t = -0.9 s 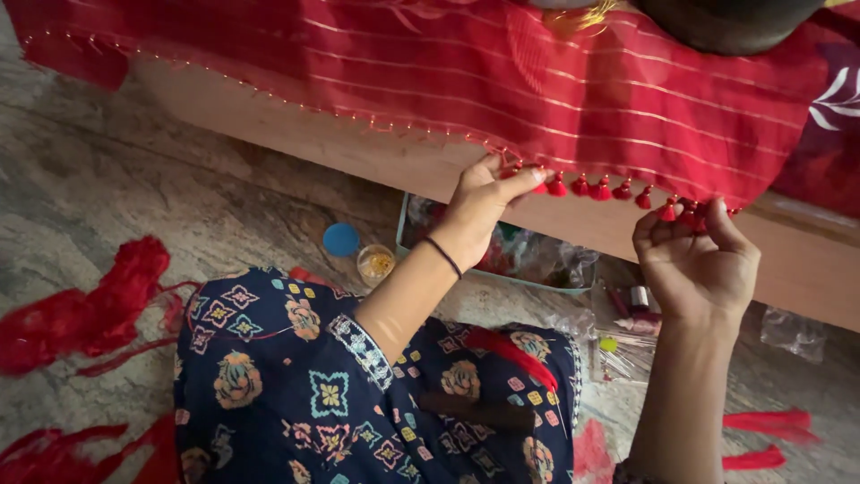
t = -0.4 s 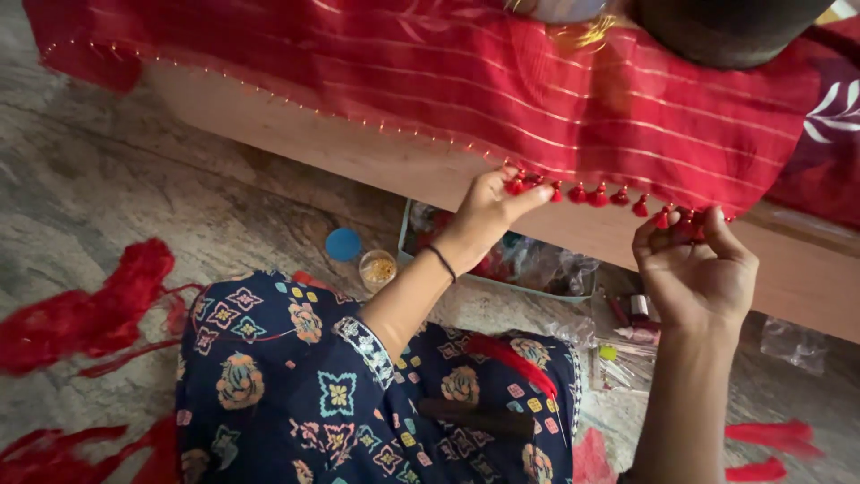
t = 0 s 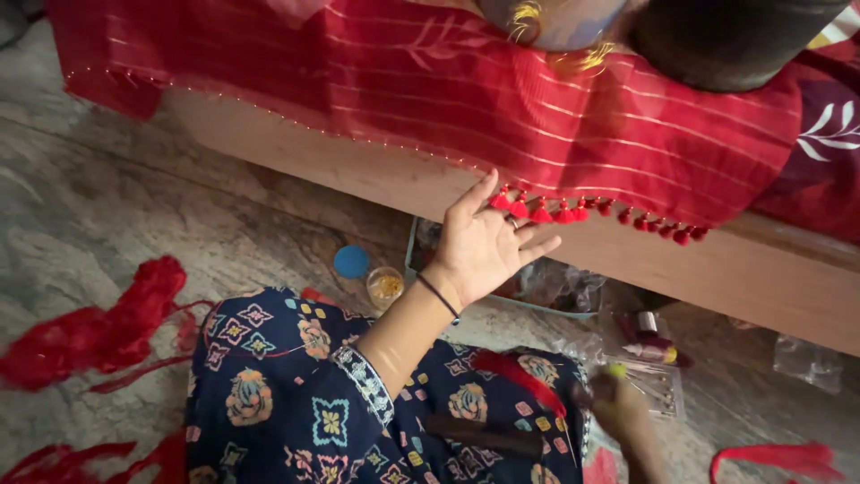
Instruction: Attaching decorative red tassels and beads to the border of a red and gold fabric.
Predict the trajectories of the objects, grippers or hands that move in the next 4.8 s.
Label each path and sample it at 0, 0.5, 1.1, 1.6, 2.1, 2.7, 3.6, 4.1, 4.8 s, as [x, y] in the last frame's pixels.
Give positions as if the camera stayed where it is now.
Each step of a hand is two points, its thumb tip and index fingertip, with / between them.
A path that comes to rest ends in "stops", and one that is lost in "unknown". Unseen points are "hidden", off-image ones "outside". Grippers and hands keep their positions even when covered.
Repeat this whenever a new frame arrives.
small red thread bundle: [521, 378] [519, 380] [534, 377] [528, 278] [474, 212] [470, 211] [470, 211] [466, 214] [462, 224]
red and gold striped fabric: [524, 110] [508, 113] [512, 114] [509, 109] [505, 108] stops
left hand: [487, 171]/[537, 182] [459, 171]/[465, 166] [488, 188]/[489, 194] [485, 190]/[487, 195] [486, 195]/[487, 195] [486, 191]/[491, 195] [482, 190]/[490, 193] stops
right hand: [575, 388]/[587, 377] [570, 432]/[576, 439] [603, 420]/[599, 410] [534, 255]/[529, 245] [506, 193]/[502, 186] [507, 190]/[504, 187] [499, 189]/[499, 188] [498, 190]/[498, 188] [497, 197]/[502, 191]

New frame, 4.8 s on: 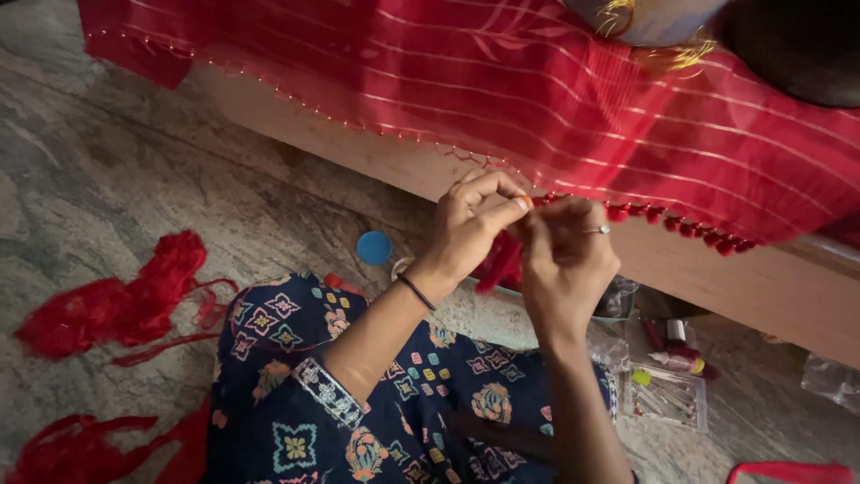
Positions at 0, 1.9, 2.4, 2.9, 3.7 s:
small red thread bundle: [501, 258] [602, 393] [602, 393] [602, 393] hidden
large black-handled scissors: hidden hidden hidden [596, 384] [581, 335]

